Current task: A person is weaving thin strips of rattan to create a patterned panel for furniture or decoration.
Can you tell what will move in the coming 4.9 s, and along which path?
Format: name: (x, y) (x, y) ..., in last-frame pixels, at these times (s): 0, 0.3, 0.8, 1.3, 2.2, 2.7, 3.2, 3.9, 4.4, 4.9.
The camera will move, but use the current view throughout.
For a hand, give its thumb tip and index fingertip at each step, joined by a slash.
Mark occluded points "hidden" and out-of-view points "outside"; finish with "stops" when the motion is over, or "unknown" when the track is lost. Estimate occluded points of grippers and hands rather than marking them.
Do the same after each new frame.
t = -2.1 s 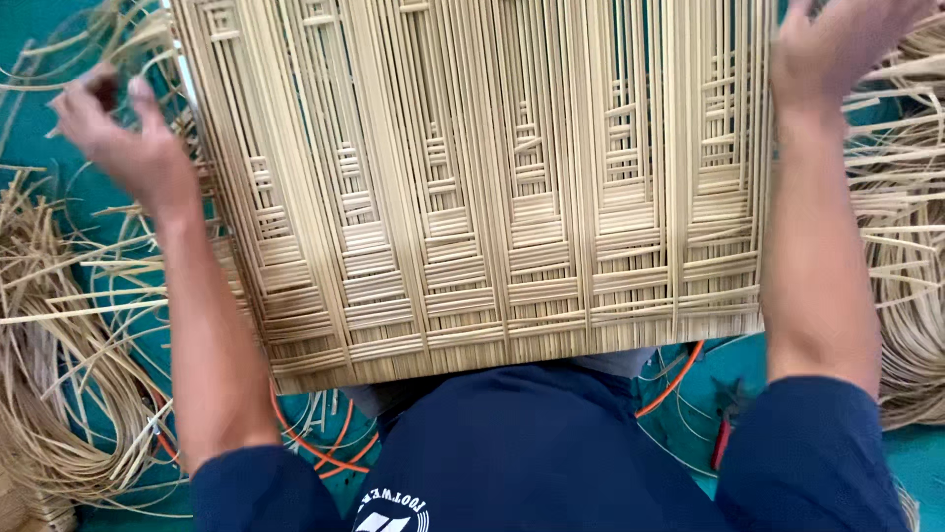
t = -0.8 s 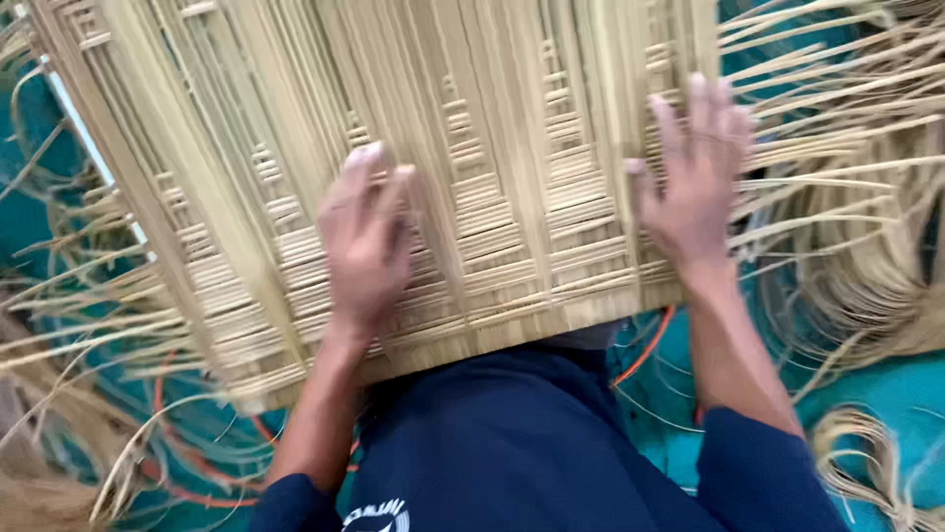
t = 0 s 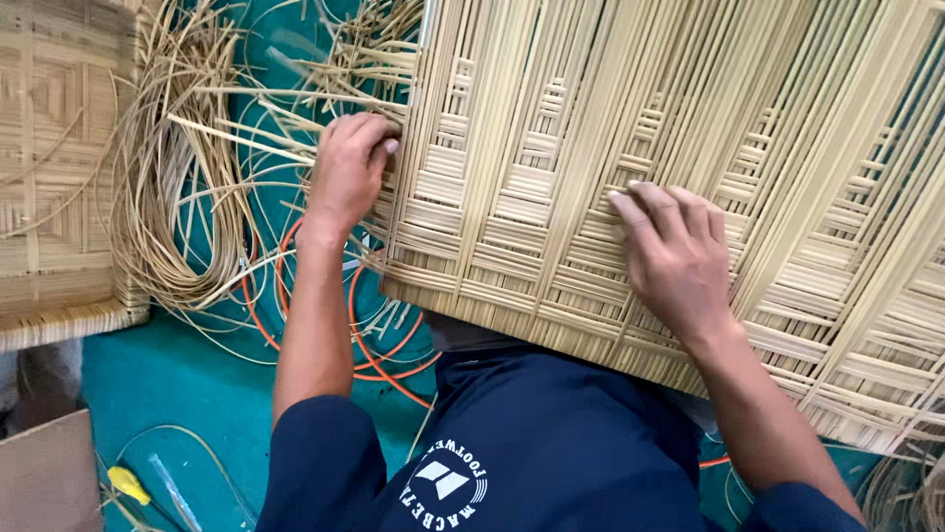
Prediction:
thin rattan strip: (628, 189) (636, 181) (682, 175) (678, 174) (673, 62) outside outside hidden hidden hidden
left hand: (397, 143)/(398, 135) (398, 117)/(390, 113) (410, 20)/(405, 18) (396, 25)/(387, 30) outside outside outside (394, 149)/(400, 150) (395, 160)/(394, 150) (393, 90)/(386, 90)
right hand: (621, 225)/(615, 198) (643, 207)/(633, 186) (767, 245)/(796, 209) outside unknown

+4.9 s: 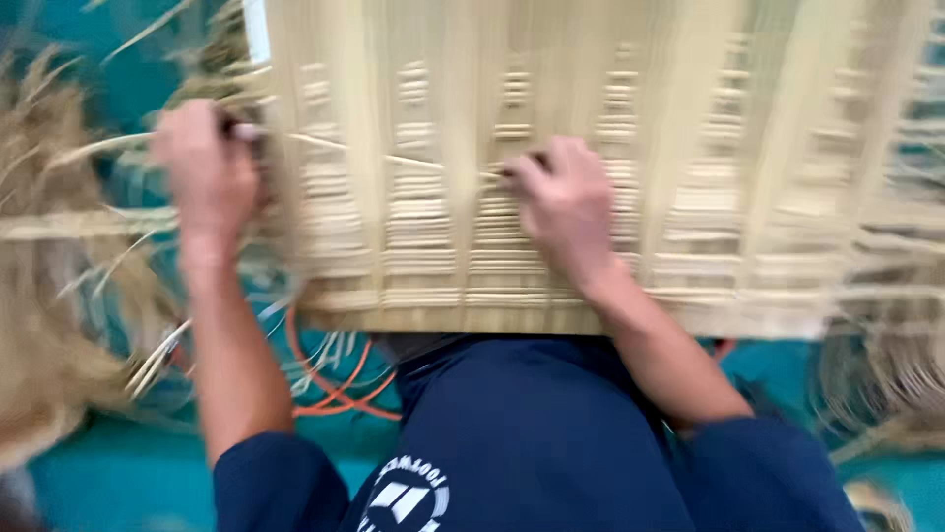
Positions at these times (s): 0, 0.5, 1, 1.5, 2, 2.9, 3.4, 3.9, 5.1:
thin rattan strip: (505, 174) (556, 168) (562, 164) (582, 139) (615, 139) (555, 129) (559, 126) outside outside
left hand: (243, 127)/(234, 129) (240, 49)/(233, 56) (449, 129)/(457, 147) (552, 210)/(574, 198) (645, 218)/(655, 196) (257, 106)/(267, 81) (249, 63)/(242, 54) outside outside
right hand: (510, 169)/(510, 170) (670, 202)/(670, 186) (613, 169)/(625, 163) (660, 167)/(673, 150) (696, 206)/(720, 157) (874, 175)/(860, 162) (910, 156)/(928, 161) outside outside

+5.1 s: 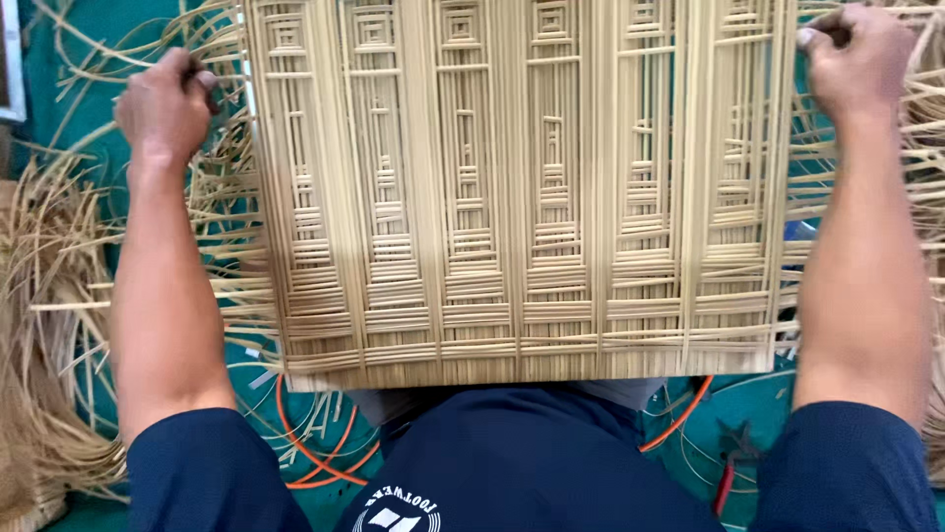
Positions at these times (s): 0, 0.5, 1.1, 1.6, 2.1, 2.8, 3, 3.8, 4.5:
left hand: (202, 71)/(199, 76) (205, 63)/(203, 71) (238, 110)/(245, 98) (234, 173)/(241, 174) (289, 165)/(279, 124) (322, 262)/(313, 235) (280, 288)/(278, 274) (275, 298)/(266, 288) (265, 290)/(259, 291)
right hand: (800, 33)/(806, 31) (803, 24)/(811, 29) (809, 103)/(809, 89) (823, 135)/(808, 134) (628, 154)/(643, 102) (588, 259)/(580, 248) (556, 273)/(543, 262) (476, 290)/(455, 280) (463, 272)/(460, 267)

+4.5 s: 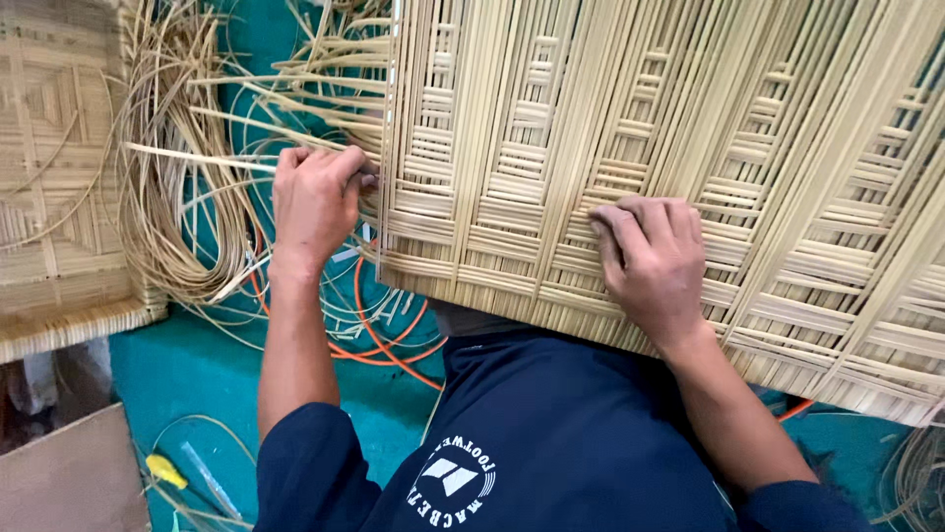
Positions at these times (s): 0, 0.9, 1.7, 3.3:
thin rattan strip: (602, 211) (613, 184) (662, 205) (659, 192)
left hand: (373, 177)/(367, 176) (380, 63)/(381, 60) (389, 70)/(398, 61) (349, 66)/(347, 70)
right hand: (597, 217)/(597, 211) (615, 185)/(629, 184) (726, 289)/(762, 252) outside

